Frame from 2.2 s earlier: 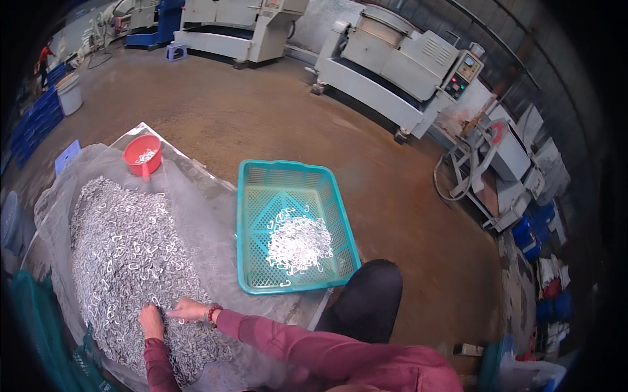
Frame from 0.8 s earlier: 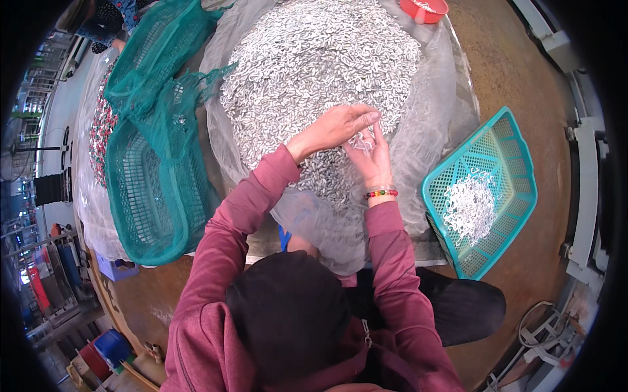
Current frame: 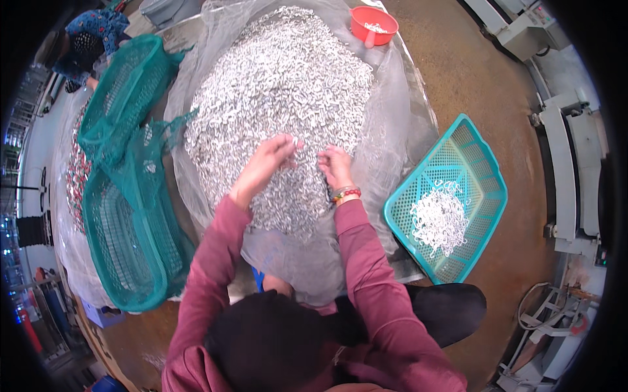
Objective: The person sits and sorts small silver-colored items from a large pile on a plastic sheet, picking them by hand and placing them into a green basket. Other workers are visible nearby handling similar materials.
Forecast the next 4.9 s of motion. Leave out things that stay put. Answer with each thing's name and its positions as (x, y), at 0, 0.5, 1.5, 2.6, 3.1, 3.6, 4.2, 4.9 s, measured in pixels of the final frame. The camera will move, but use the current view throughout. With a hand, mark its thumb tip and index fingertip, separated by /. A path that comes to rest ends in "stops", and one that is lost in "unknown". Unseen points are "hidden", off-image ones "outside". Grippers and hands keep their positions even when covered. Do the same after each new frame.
bunch of small silver hooks: hidden hidden hidden (315, 174) (299, 170) (288, 167) (316, 165) (305, 167)
left hand: (291, 144)/(298, 147) (221, 153)/(227, 153) (246, 165)/(245, 168) (253, 164)/(255, 166) (272, 169)/(272, 165) (278, 164)/(275, 162) (266, 171)/(265, 173) (272, 171)/(264, 172)
right hand: (331, 147)/(331, 145) (378, 128)/(385, 122) (308, 156)/(305, 149) (307, 165)/(305, 169) (304, 161)/(301, 166) (296, 163)/(289, 162) (308, 162)/(300, 146) (298, 170)/(307, 166)

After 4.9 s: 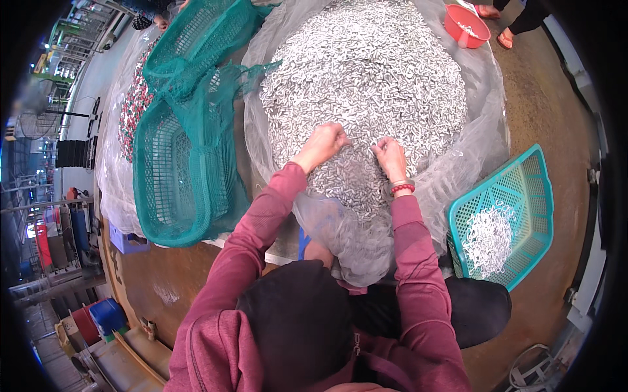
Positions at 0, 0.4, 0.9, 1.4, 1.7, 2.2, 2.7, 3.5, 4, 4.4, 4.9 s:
bunch of small silver hooks: (379, 146) (414, 147) hidden hidden hidden hidden (393, 142) (392, 156) (389, 157) (394, 158) (398, 157)
left hand: (347, 140)/(339, 139) (365, 159)/(364, 159) (356, 146)/(347, 148) (345, 122)/(343, 119) (348, 129)/(344, 126) (340, 127)/(342, 124) (345, 112)/(342, 105) (349, 120)/(348, 121) (362, 116)/(371, 109) (372, 130)/(376, 132) (376, 154)/(375, 156)
right hand: (371, 146)/(381, 145) (416, 143)/(414, 137) (396, 129)/(397, 126) (367, 143)/(370, 143) (391, 132)/(383, 126) (364, 151)/(366, 139) (393, 128)/(391, 132) (391, 153)/(399, 124) (390, 142)/(385, 123) (406, 138)/(392, 122) (394, 154)/(399, 113)

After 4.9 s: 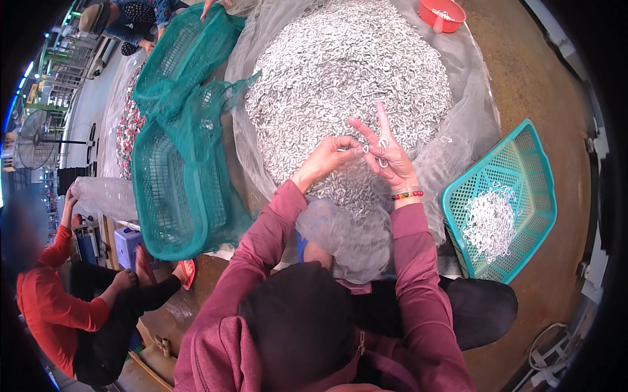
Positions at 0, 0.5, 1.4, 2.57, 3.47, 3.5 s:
bunch of small silver hooks: (382, 150) (369, 155) hidden hidden hidden hidden
left hand: (361, 150)/(360, 152) (354, 143)/(354, 131) (323, 118)/(324, 118) (324, 128)/(319, 133) (347, 138)/(349, 140) (351, 138)/(352, 140)
right hand: (376, 147)/(379, 106) (370, 130)/(352, 129) (460, 146)/(463, 132) (364, 145)/(363, 144) (367, 139)/(361, 138) (367, 138)/(361, 136)

